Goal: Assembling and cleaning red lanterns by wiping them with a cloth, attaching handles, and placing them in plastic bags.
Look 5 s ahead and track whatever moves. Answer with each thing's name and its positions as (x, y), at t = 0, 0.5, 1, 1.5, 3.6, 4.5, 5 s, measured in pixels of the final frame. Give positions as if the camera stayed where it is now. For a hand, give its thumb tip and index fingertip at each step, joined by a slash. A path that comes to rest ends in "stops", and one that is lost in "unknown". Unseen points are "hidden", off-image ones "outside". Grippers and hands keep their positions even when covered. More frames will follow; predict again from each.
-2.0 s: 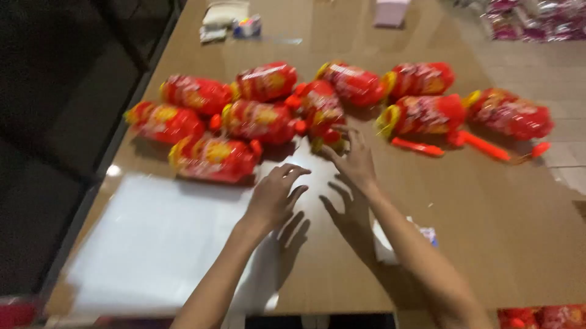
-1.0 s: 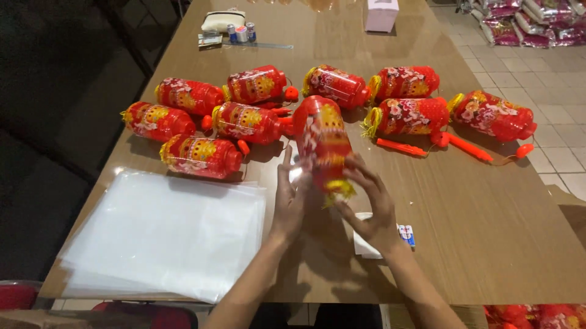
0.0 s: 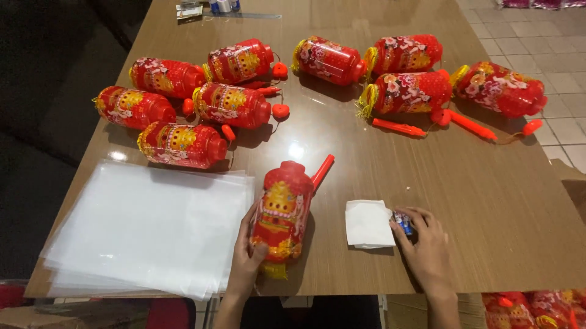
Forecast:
red lantern with yellow tassel and stick handle: (282, 215) (280, 214) (269, 215) (265, 215) (266, 205) (275, 228) (285, 236)
white wiping tissue: (369, 224) (365, 222) (351, 174) (292, 205) (275, 211) (287, 209) (301, 204)
left hand: (264, 241)/(258, 206) (261, 247)/(255, 206) (256, 246)/(251, 206) (255, 247)/(251, 204) (253, 238)/(239, 202) (266, 225)/(254, 212) (275, 229)/(261, 224)
right hand: (392, 225)/(396, 211) (364, 213)/(360, 193) (363, 180)/(373, 175) (267, 278)/(280, 214) (269, 245)/(257, 228) (275, 262)/(276, 222) (308, 228)/(299, 177)

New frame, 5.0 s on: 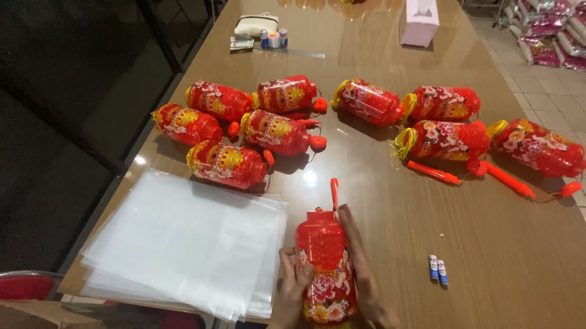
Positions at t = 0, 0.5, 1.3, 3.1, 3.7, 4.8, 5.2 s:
red lantern with yellow tassel and stick handle: (324, 270) (320, 264) (327, 272) (319, 258) (318, 260) (333, 269) (320, 270)
white wiping tissue: (336, 239) (349, 237) (362, 247) (332, 265) (348, 253) (356, 251) (346, 231)
left hand: (311, 261)/(293, 253) (305, 257)/(297, 251) (315, 273)/(310, 241) (303, 255)/(311, 247) (290, 250)/(313, 245) (316, 255)/(313, 230) (292, 254)/(316, 242)
right hand: (356, 267)/(343, 213) (344, 272)/(344, 249) (331, 308)/(353, 266) outside/(328, 269) (337, 322)/(352, 267) (339, 306)/(357, 262) (353, 300)/(347, 244)

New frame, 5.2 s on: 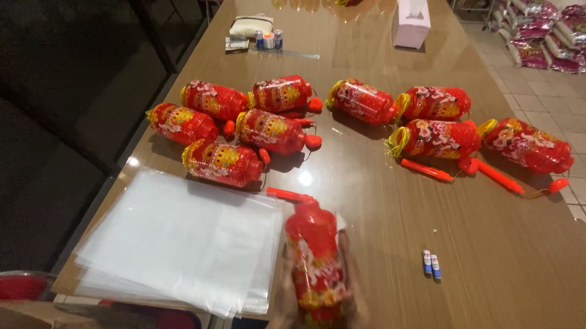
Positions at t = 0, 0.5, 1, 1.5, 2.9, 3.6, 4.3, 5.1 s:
red lantern with yellow tassel and stick handle: (316, 263) (328, 263) (331, 263) (307, 242) (350, 285) (343, 293) (315, 230) (320, 236)
white wiping tissue: (341, 224) (341, 225) (342, 226) (332, 262) (379, 247) (375, 253) (359, 247) (362, 229)
left hand: (288, 248)/(312, 236) (309, 254)/(313, 234) (321, 255)/(315, 228) (285, 242)/(302, 236) (348, 304)/(327, 242) (321, 289)/(333, 252) (289, 232)/(312, 224) (287, 234)/(322, 226)
right hand: (348, 291)/(342, 238) (354, 281)/(348, 217) (338, 304)/(340, 227) (351, 279)/(335, 262) (398, 293)/(384, 243) (415, 285)/(371, 237) outside/(351, 261) (363, 313)/(370, 245)

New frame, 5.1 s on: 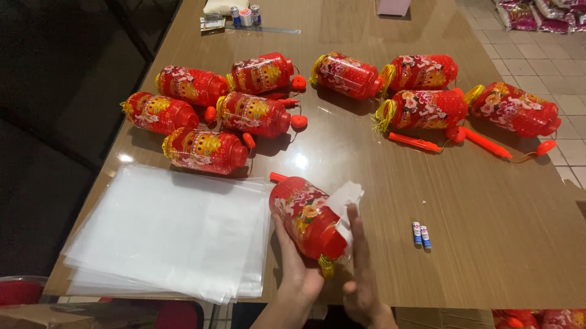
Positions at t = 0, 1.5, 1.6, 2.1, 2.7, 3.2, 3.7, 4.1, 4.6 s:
red lantern with yellow tassel and stick handle: (307, 218) (297, 208) (295, 208) (300, 211) (294, 211) (333, 236) (322, 226) (316, 221) (339, 241)
white wiping tissue: (344, 207) (340, 275) (346, 268) (340, 221) (340, 203) (350, 204) (343, 205) (351, 201) (361, 196)
left hand: (272, 218)/(309, 208) (263, 224)/(301, 201) (259, 223)/(300, 199) (269, 222)/(317, 207) (272, 218)/(291, 208) (297, 225)/(318, 219) (304, 219)/(311, 205) (294, 213)/(318, 207) (320, 232)/(337, 221)
right hand: (348, 289)/(354, 222) (340, 291)/(359, 256) (357, 277)/(372, 245) (313, 297)/(333, 235) (321, 285)/(323, 217) (391, 220)/(335, 180) (349, 270)/(338, 213) (363, 254)/(353, 196) (375, 260)/(361, 194)

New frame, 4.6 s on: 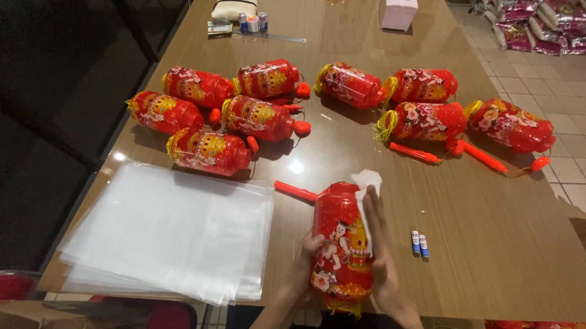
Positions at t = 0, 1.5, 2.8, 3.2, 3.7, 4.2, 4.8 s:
red lantern with yellow tassel and stick handle: (342, 245) (340, 238) (319, 259) (308, 252) (304, 249) (304, 240) (319, 231)
white wiping tissue: (367, 201) (347, 214) (402, 198) (385, 204) (363, 211) (363, 202) (383, 192)
left hand: (323, 236)/(338, 226) (353, 258)/(325, 210) (307, 274)/(322, 218) (284, 254)/(312, 212) (283, 246)/(308, 206) (292, 249)/(303, 200) (367, 226)/(353, 186)
right hand: (380, 264)/(366, 200) (327, 296)/(328, 233) (453, 215)/(411, 187) (356, 224)/(347, 199) (354, 212)/(346, 200) (354, 197)/(345, 188) (378, 192)/(374, 181)

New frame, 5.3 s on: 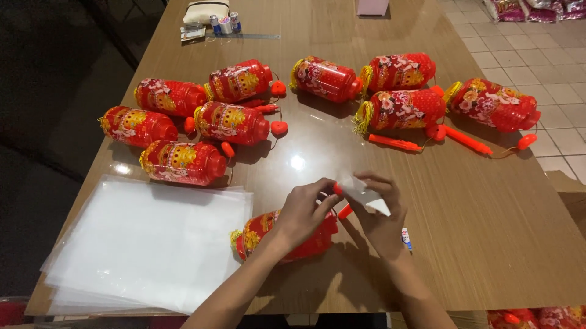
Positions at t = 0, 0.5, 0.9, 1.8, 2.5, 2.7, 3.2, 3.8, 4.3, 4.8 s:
red lantern with yellow tassel and stick handle: (286, 235) (280, 239) (277, 240) (270, 237) (255, 234) (252, 234) (248, 235) (243, 236) (247, 241) (247, 242)
white wiping tissue: (365, 196) (333, 205) (349, 214) (416, 182) (368, 223) (369, 220) (354, 218) (384, 220) (338, 210) (324, 211)
left hand: (340, 196)/(340, 189) (331, 206)/(334, 200) (333, 212)/(343, 207) (326, 205)/(334, 204) (302, 190)/(310, 188) (303, 194)/(307, 185) (336, 214)/(335, 207) (325, 209)/(321, 202) (316, 206)/(318, 206) (322, 209)/(320, 206)
right hand: (344, 194)/(357, 185) (345, 209)/(339, 184) (347, 216)/(348, 206) (420, 180)/(426, 173) (352, 213)/(349, 215) (352, 211)/(350, 217) (335, 224)/(343, 226) (377, 213)/(378, 230) (335, 227)/(336, 205) (335, 221)/(328, 207)

